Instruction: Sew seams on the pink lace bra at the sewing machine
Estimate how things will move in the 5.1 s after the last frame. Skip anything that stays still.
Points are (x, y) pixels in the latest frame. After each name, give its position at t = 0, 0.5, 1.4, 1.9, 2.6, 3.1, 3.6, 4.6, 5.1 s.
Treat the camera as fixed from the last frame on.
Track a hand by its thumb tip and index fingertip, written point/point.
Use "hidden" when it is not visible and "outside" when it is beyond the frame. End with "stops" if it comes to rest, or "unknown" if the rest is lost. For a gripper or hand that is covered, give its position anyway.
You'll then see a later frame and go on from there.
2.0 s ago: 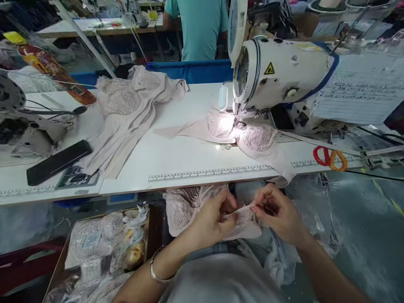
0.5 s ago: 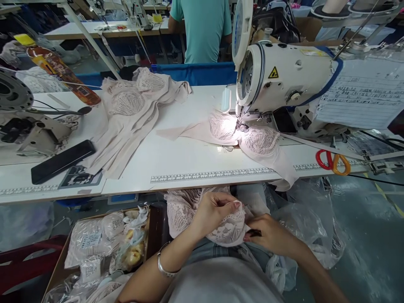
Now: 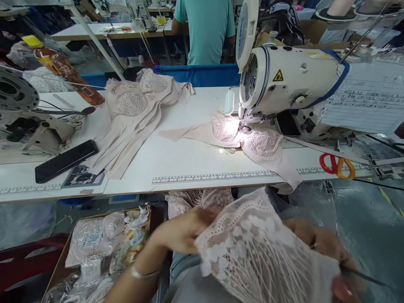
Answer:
pink lace bra: (262, 251) (210, 215) (214, 194) stops
pink lace bra: (243, 139) (243, 139) (243, 140) (241, 138) (239, 138) (243, 141) (240, 140) (234, 140) (228, 138)
black thread snips: (250, 223) (247, 215) (261, 136) (257, 143) (252, 144) (252, 144) (251, 144) (253, 144) (254, 145)
left hand: (226, 257)/(218, 269) (194, 210)/(198, 209) (232, 145)/(232, 148) (229, 140)/(235, 139) (230, 132)/(236, 135) (241, 151)/(240, 138) (235, 139)/(239, 135) (234, 138)/(237, 142) (235, 135)/(236, 138)

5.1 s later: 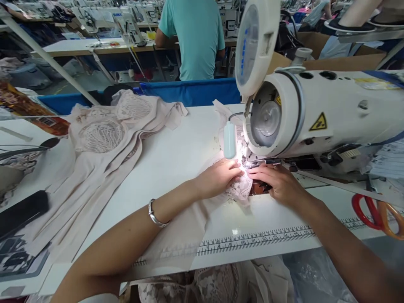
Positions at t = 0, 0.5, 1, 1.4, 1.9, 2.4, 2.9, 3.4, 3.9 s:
pink lace bra: (231, 178) (228, 174) (232, 175) (235, 179) (235, 174) (232, 170) (227, 167) (223, 164) (219, 161)
black thread snips: (266, 187) (262, 183) (265, 188) (266, 184) (273, 191) (270, 192) stops
left hand: (240, 176)/(241, 177) (251, 233)/(247, 233) (237, 189)/(246, 189) (243, 197)/(256, 189) (243, 187)/(244, 187) (242, 184)/(247, 183) (239, 178)/(242, 182) (241, 185)/(242, 178) (241, 183)/(241, 176)
right hand: (271, 181)/(247, 179) (260, 179)/(246, 176) (262, 181)/(260, 193) (262, 179)/(250, 182) (263, 182)/(253, 187) (261, 181)/(249, 184) (271, 181)/(247, 179) stops

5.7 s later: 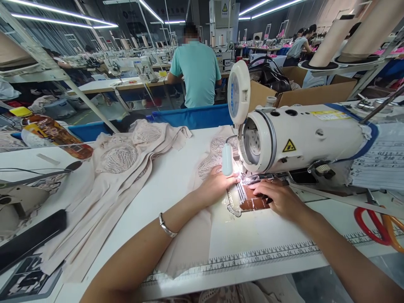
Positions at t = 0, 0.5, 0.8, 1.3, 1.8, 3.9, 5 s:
pink lace bra: (131, 155) (131, 155) (125, 160) (106, 172) (222, 228) (232, 242) (219, 245)
black thread snips: (268, 200) (286, 223) (286, 239) (309, 265) (255, 272) (245, 255) (231, 262)
left hand: (230, 181)/(239, 184) (164, 162)/(153, 150) (126, 178)/(125, 174) (87, 172)/(97, 175) (183, 208)/(182, 205) (233, 258)/(220, 271) unknown
right hand: (273, 198)/(254, 197) (291, 221)/(268, 219) (294, 238)/(267, 232) (286, 243)/(266, 245) (243, 271)/(238, 291) (228, 257)/(250, 263) (217, 261)/(226, 274)

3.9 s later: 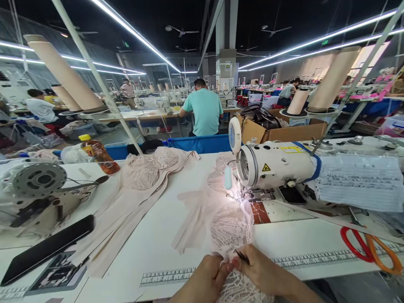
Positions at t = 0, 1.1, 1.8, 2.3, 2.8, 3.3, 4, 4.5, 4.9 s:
pink lace bra: (232, 248) (222, 252) (239, 259) (261, 244) (265, 255) stops
black thread snips: (242, 257) (231, 267) (256, 264) (254, 205) (253, 209) (248, 212) (249, 214) (254, 210) (248, 213)
right hand: (228, 256)/(247, 266) (219, 262)/(227, 281) (249, 263)/(254, 276) (255, 207)/(253, 208) (250, 208)/(251, 210) (250, 209)/(245, 209) (254, 212)/(243, 205) (250, 209)/(253, 211) (251, 208)/(245, 208)

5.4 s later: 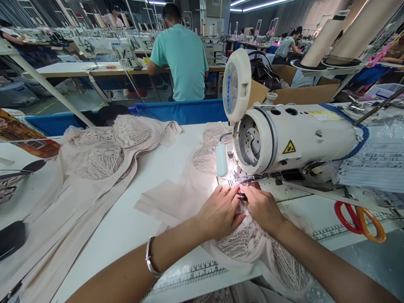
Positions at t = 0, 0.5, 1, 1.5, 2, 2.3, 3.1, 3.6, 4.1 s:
pink lace bra: (260, 241) (259, 242) (259, 241) (260, 238) (253, 229) (248, 227) (245, 212) (244, 210) (245, 205)
black thread snips: (242, 197) (244, 198) (243, 196) (248, 198) (242, 190) (261, 218) (251, 201) (253, 199) hidden
left hand: (244, 215)/(240, 201) (244, 213)/(241, 190) (244, 212)/(240, 189) (239, 215)/(244, 202) (238, 210)/(235, 201) (240, 214)/(238, 211) (244, 212)/(236, 208) (244, 216)/(238, 198) (244, 213)/(240, 193)
right hand: (247, 193)/(238, 187) (251, 197)/(237, 185) (251, 195)/(237, 185) (252, 196)/(238, 189) (249, 190)/(240, 189) (256, 211)/(259, 215) (258, 202)/(240, 185) (257, 197)/(240, 188) unknown

